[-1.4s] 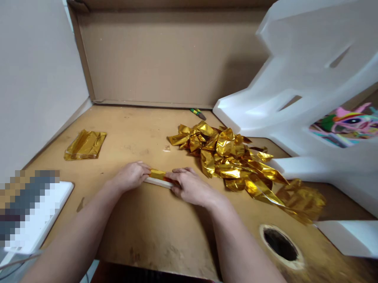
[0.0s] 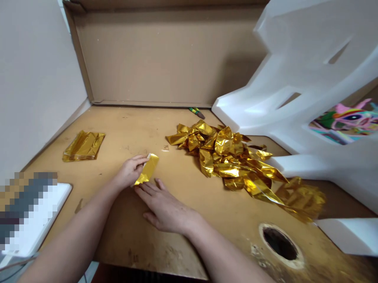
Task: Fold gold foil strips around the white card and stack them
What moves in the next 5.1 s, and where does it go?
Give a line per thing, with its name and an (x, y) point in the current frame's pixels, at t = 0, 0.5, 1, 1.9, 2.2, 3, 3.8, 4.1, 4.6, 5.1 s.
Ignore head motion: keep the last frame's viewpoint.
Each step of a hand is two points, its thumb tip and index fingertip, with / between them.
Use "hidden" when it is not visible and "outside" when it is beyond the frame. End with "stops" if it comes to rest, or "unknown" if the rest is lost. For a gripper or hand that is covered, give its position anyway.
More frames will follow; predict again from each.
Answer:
gold foil sheet with white backing: (147, 170) (151, 169) (159, 167) (158, 163) (158, 164) (158, 162) (159, 163) (159, 163) (157, 162) (155, 163)
left hand: (143, 165)/(151, 161) (149, 173)/(156, 160) (152, 174)/(160, 167) (156, 185)/(157, 167) (156, 184)/(152, 164) (159, 185)/(164, 169) (158, 182)/(156, 166) (159, 182)/(157, 165) (157, 182)/(158, 164) (155, 178)/(150, 162)
right hand: (145, 215)/(132, 190) (149, 197)/(140, 184) (152, 182)/(155, 169) (149, 182)/(158, 165) (153, 181)/(167, 166) (152, 180)/(164, 164) (153, 183)/(166, 165) (159, 181)/(171, 166) (144, 179)/(154, 161) (153, 178)/(163, 163)

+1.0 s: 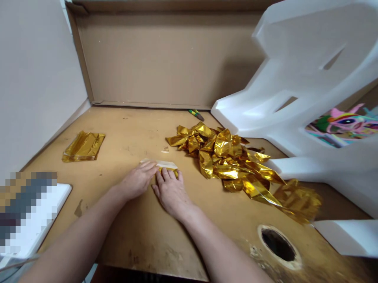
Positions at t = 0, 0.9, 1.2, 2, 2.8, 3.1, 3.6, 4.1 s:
left hand: (152, 175)/(160, 168) (156, 186)/(157, 168) (156, 186)/(152, 165) (159, 186)/(164, 170) (158, 184)/(156, 167) (159, 183)/(157, 167) (157, 183)/(158, 165) (155, 180)/(150, 163)
right hand: (152, 183)/(155, 170) (149, 183)/(159, 166) (153, 182)/(167, 167) (152, 181)/(164, 165) (154, 184)/(166, 166) (159, 183)/(171, 167) (144, 180)/(154, 162) (153, 179)/(163, 164)

